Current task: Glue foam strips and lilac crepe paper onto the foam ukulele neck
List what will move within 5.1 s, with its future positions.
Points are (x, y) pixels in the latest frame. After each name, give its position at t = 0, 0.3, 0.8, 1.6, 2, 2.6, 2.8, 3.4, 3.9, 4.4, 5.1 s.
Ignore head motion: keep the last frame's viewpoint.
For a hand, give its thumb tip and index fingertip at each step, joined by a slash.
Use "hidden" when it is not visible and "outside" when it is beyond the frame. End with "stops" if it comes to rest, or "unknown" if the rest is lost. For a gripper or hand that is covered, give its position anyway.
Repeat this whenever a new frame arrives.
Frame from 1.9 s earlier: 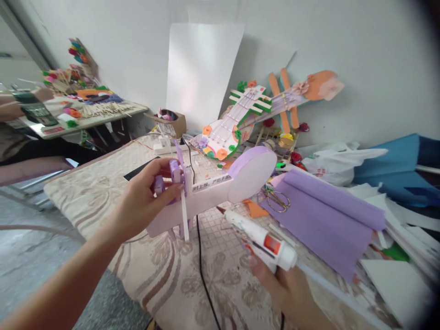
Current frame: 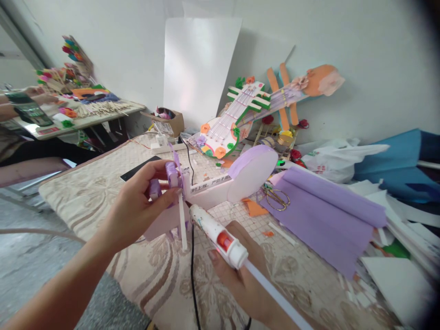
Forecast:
white and lilac foam ukulele: (210, 192) (210, 196) (216, 196) (220, 195) (221, 196) (222, 194) (222, 193) (220, 192) (221, 193) (219, 191) (218, 191)
white hot glue gun: (221, 237) (243, 241) (263, 229) (269, 237) (269, 237) (269, 237) (269, 237) (269, 237) (269, 237) (269, 237) hidden
white foam strip: (182, 223) (182, 222) (190, 222) (200, 217) (205, 214) (207, 219) (207, 217) (214, 218) (216, 217) (215, 210) (214, 208)
left hand: (178, 188)/(177, 170) (177, 188)/(174, 169) (183, 188)/(178, 170) (188, 189)/(182, 165) (191, 189)/(187, 168) (190, 189)/(190, 170) (189, 189)/(190, 170) (190, 189)/(191, 171) (191, 189)/(191, 171) (190, 188)/(189, 171) (188, 195)/(189, 171)
right hand: (214, 248)/(219, 258) (235, 249)/(239, 257) (258, 244)/(257, 228) (309, 239)/(293, 231) unknown

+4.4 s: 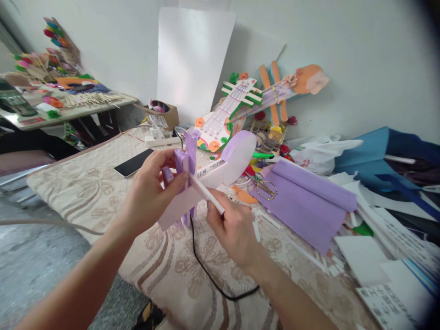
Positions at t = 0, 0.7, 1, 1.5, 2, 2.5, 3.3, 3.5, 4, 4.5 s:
white and lilac foam ukulele: (211, 176) (210, 176) (210, 176) (210, 176) (208, 174) (202, 174) (194, 171) (192, 170) stops
white foam strip: (207, 193) (204, 192) (204, 191) (204, 191) (201, 187) (200, 192) (189, 194) (191, 194) (197, 191) (207, 206)
left hand: (184, 173)/(184, 158) (182, 179)/(183, 158) (180, 185)/(181, 160) (178, 184)/(178, 166) (178, 183)/(178, 164) (182, 205)/(173, 178) (180, 204)/(175, 187) (180, 204)/(174, 187) (175, 199)/(169, 183) (161, 197)/(154, 182)
right hand: (212, 204)/(201, 191) (213, 201)/(201, 197) (212, 200)/(202, 197) (209, 199)/(200, 193) (210, 194)/(201, 195) (216, 201)/(206, 199) (212, 204)/(216, 220) (212, 205)/(211, 215) (224, 206)/(219, 218) (223, 218)/(218, 227)

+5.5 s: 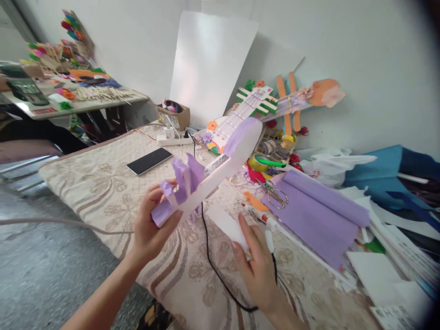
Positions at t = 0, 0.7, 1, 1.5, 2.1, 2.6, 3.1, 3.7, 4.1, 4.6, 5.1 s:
white and lilac foam ukulele: (214, 173) (215, 161) (209, 166) (212, 172) (205, 190) (202, 186) (206, 161) (193, 124) (153, 103) (157, 109) (156, 119)
white foam strip: (228, 227) (216, 241) (211, 247) (211, 247) (211, 247) (211, 247) (211, 247) (211, 247) (207, 216) (210, 214) (222, 220)
left hand: (180, 209)/(174, 192) (185, 238)/(195, 234) (186, 237)/(198, 237) (188, 239)/(194, 247) (179, 235)/(195, 238) (171, 235)/(190, 237) (172, 204)/(170, 179) (180, 173)/(177, 157) (173, 156)/(163, 141) (176, 157)/(163, 145) (184, 160)/(172, 152)
right hand: (236, 242)/(241, 214) (228, 247)/(224, 230) (235, 240)/(230, 229) (237, 222)/(225, 210) (213, 223)/(211, 212) (208, 195)/(211, 199) (206, 182)/(216, 181) (202, 173)/(209, 169) (217, 227)/(216, 220) (211, 213)/(212, 212) (225, 214)/(225, 198)

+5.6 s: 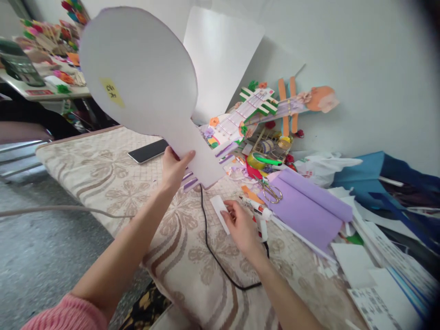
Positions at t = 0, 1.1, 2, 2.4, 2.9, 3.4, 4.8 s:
white and lilac foam ukulele: (167, 114) (162, 128) (158, 127) (154, 124) (146, 122) (145, 121) (146, 127)
white foam strip: (221, 214) (234, 182) (248, 155) (237, 154) (228, 160) (224, 163) (228, 163)
right hand: (222, 213)/(223, 205) (236, 196)/(237, 182) (244, 174)/(251, 156) (236, 172)/(238, 153) (228, 177)/(230, 160) (223, 177)/(224, 162) (229, 180)/(230, 162)

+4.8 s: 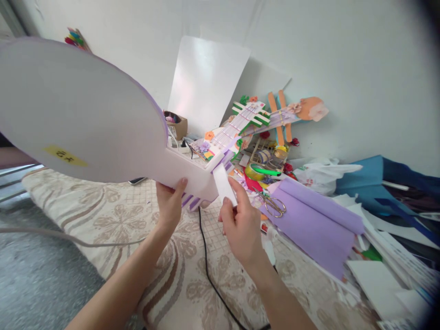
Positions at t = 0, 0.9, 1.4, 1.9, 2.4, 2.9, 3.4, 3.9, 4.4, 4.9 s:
white foam strip: (224, 186) (224, 185) (224, 185) (224, 189) (223, 190) (222, 191) (223, 194) stops
right hand: (227, 201)/(227, 180) (223, 198)/(226, 177) (225, 197)/(225, 178) (224, 200)/(223, 182) (222, 202)/(223, 182) (222, 203)/(223, 182) (223, 207)/(223, 185) (221, 208)/(223, 187) stops

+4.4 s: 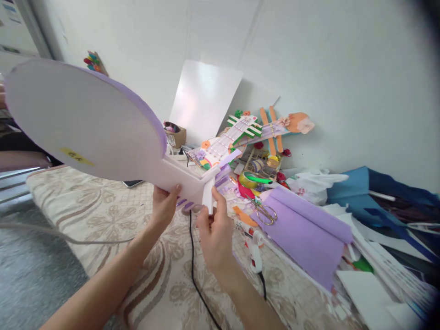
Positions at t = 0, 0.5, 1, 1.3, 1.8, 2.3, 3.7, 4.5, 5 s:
white foam strip: (208, 197) (207, 197) (208, 194) (207, 193) (206, 194) (203, 194) (198, 195) (200, 196) (193, 203)
right hand: (205, 209)/(209, 190) (205, 209)/(209, 190) (202, 209)/(217, 183) (199, 208)/(216, 182) (209, 195)/(207, 186) (204, 197)/(197, 201) (188, 206)/(188, 199) (186, 207)/(186, 200) (180, 216)/(187, 210)

